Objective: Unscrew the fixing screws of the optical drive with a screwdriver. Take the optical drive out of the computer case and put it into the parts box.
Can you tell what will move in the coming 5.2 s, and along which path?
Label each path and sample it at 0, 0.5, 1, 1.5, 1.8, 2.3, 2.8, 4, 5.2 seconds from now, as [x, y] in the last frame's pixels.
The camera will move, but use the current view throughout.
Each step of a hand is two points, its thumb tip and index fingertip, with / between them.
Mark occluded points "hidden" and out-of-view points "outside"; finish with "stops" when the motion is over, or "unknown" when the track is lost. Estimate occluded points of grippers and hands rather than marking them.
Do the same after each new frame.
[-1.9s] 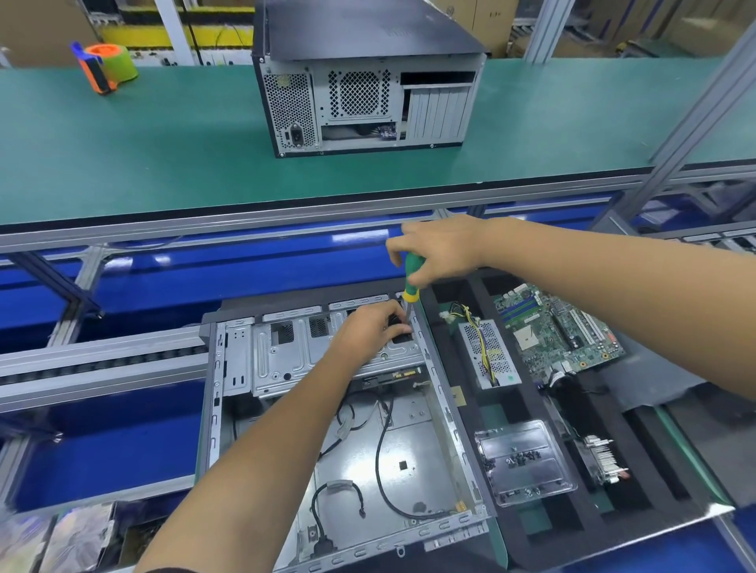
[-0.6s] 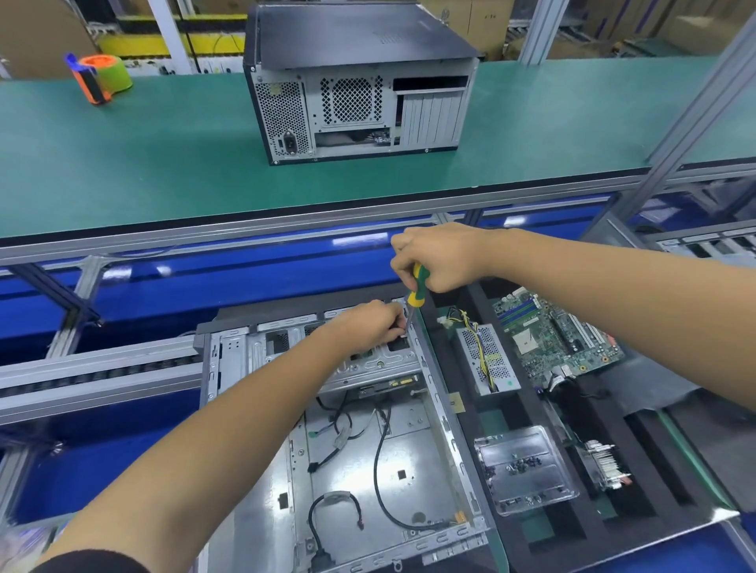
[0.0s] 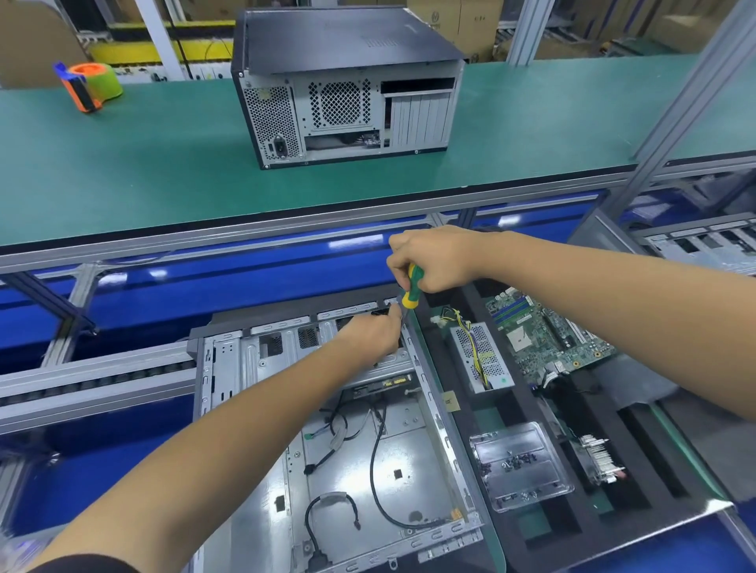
green and yellow screwdriver: [411, 292] [414, 288] [421, 289] [445, 358] [445, 367] [451, 375] [452, 391] [606, 376] [675, 429]
drive with green circuit board: [380, 385] [380, 385] [380, 385] [380, 385] [387, 385] [385, 393] [378, 463] [566, 419] [643, 452]
left hand: [374, 330]/[381, 303] [384, 329]/[376, 324] [345, 326]/[355, 333] [336, 407]/[342, 400] [365, 374]/[363, 404] [373, 398]/[376, 405] [353, 455]/[348, 478] [560, 381]/[571, 421] [534, 459]/[523, 452]
right hand: [425, 281]/[409, 290] [425, 277]/[411, 284] [441, 275]/[434, 276] [452, 374]/[445, 368] [453, 389]/[445, 375] [449, 397]/[443, 385] [442, 411]/[445, 396] [606, 413]/[621, 399] [677, 443]/[696, 441]

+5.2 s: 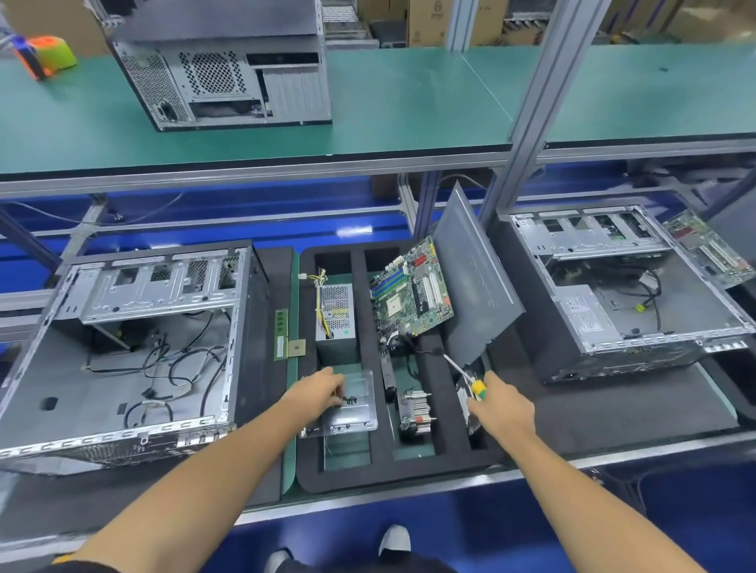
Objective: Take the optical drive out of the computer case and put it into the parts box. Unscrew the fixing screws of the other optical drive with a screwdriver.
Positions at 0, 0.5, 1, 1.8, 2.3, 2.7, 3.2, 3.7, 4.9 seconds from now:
green and yellow screwdriver: [475, 385] [457, 373] [278, 374] [112, 558] outside outside outside outside [252, 353]
left hand: [342, 398]/[337, 393] [337, 381]/[331, 384] [271, 344]/[278, 353] outside outside outside outside outside [258, 369]/[250, 349]
right hand: [474, 398]/[488, 397] [463, 378]/[469, 384] [283, 382]/[285, 390] [119, 544]/[102, 551] outside outside outside outside [369, 371]/[357, 360]

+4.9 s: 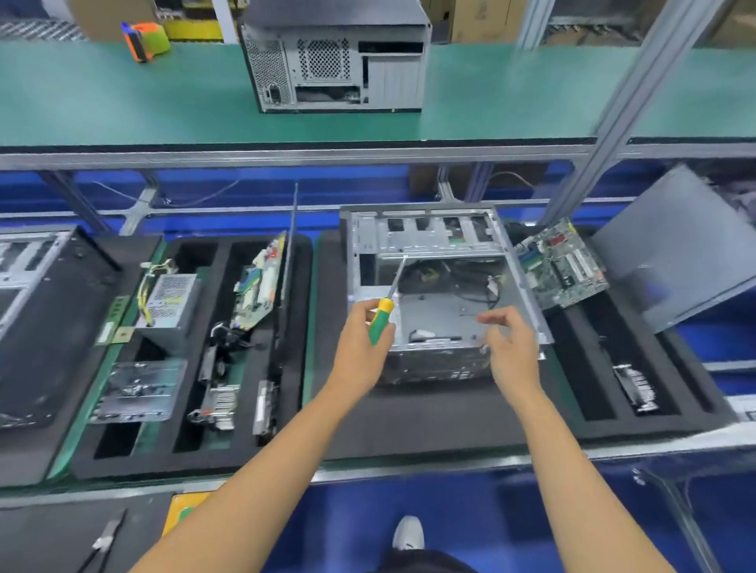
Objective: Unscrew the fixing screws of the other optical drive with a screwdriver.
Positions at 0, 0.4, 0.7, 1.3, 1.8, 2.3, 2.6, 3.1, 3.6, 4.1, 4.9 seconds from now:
green and yellow screwdriver: [384, 311] [376, 303] [334, 303] [251, 306] [242, 300] [241, 282] [263, 209] [309, 187] [318, 189] [316, 191] [350, 182]
left hand: [388, 326]/[383, 307] [377, 316]/[370, 301] [336, 315]/[331, 302] [253, 325]/[238, 298] [243, 317]/[238, 299] [256, 287]/[240, 269] [263, 204]/[256, 185] [307, 180]/[306, 175] [313, 181]/[310, 174] [312, 181]/[309, 179] [353, 183]/[354, 163]
right hand: [490, 334]/[480, 322] [470, 321]/[466, 297] [435, 325]/[432, 295] [349, 336]/[351, 305] [348, 338]/[354, 310] [341, 335]/[349, 294] [339, 297]/[347, 264] [351, 255]/[359, 224] stops

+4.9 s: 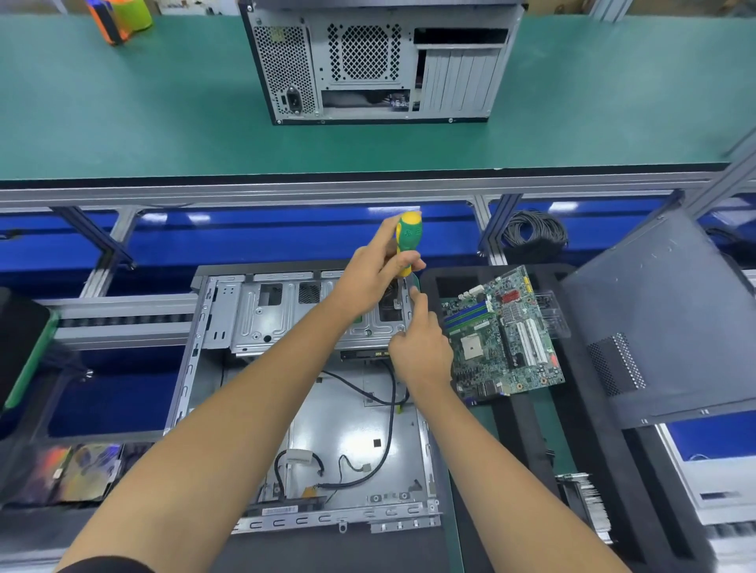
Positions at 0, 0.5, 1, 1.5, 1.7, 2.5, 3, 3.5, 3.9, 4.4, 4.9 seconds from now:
green and yellow screwdriver: [409, 246] [401, 246] [400, 250] [401, 260] [398, 264] [406, 265] [405, 269] [402, 266] [404, 265] [407, 267] [401, 270]
left hand: [415, 250]/[414, 218] [417, 256]/[398, 226] [415, 264]/[396, 261] [406, 288]/[406, 286] [398, 297]/[402, 294] [397, 303]/[392, 299] stops
right hand: [403, 335]/[414, 290] [399, 330]/[415, 295] [387, 202]/[411, 206] [394, 236]/[404, 245] [396, 246]/[401, 242] [419, 251]/[411, 262] [393, 236]/[416, 240] [405, 262]/[401, 253] [416, 256]/[408, 263] [407, 247]/[413, 244] [388, 238]/[403, 239]

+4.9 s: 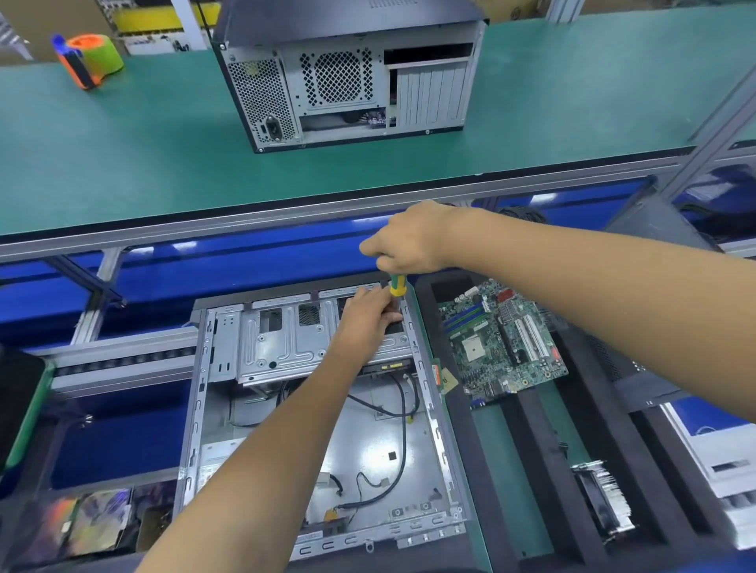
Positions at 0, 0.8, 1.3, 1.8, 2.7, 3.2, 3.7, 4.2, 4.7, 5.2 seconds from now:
right hand: [382, 254]/[397, 253] [415, 262]/[398, 281] [409, 268]/[391, 286] [404, 278]/[395, 280] [389, 257]/[400, 250] [401, 263]/[384, 258] [385, 265]/[389, 251] [398, 250]/[395, 245] [399, 267]/[392, 250] [399, 261]/[395, 261]

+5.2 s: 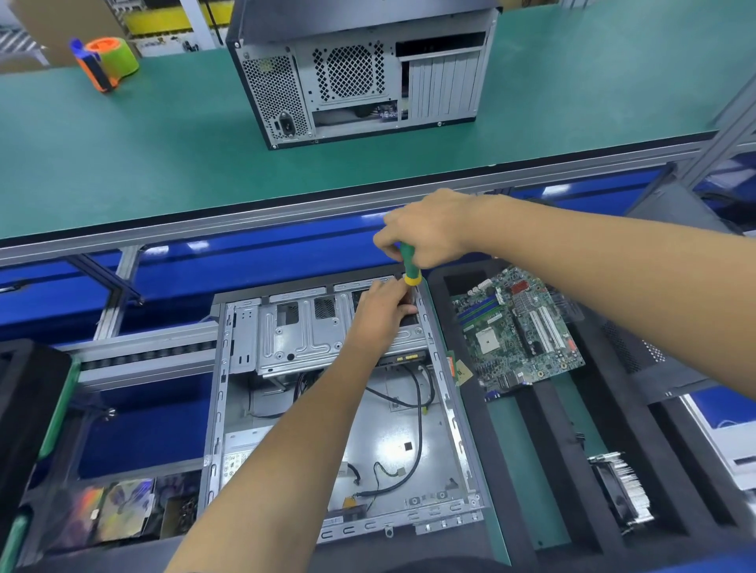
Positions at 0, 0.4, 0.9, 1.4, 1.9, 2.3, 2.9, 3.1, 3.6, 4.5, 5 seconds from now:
green and yellow screwdriver: [410, 269] [415, 264] [423, 267] [392, 263] [357, 267] [351, 271] [350, 274] [352, 276] [348, 285] stops
left hand: [412, 309]/[408, 302] [408, 307]/[410, 298] [407, 300]/[402, 286] [329, 278]/[338, 277] [356, 310]/[356, 305] [354, 309]/[355, 307] [355, 309]/[358, 309] [355, 312]/[358, 311] [355, 315]/[351, 315] [360, 318]/[346, 321] [362, 317]/[350, 317]
right hand: [414, 253]/[410, 253] [427, 242]/[411, 242] [433, 248]/[420, 247] [405, 239]/[393, 241] [361, 253]/[359, 247] [345, 254]/[352, 247] [338, 258]/[350, 249] [333, 252]/[351, 253] [333, 261]/[346, 259] [329, 263]/[337, 253] [325, 276]/[315, 258]

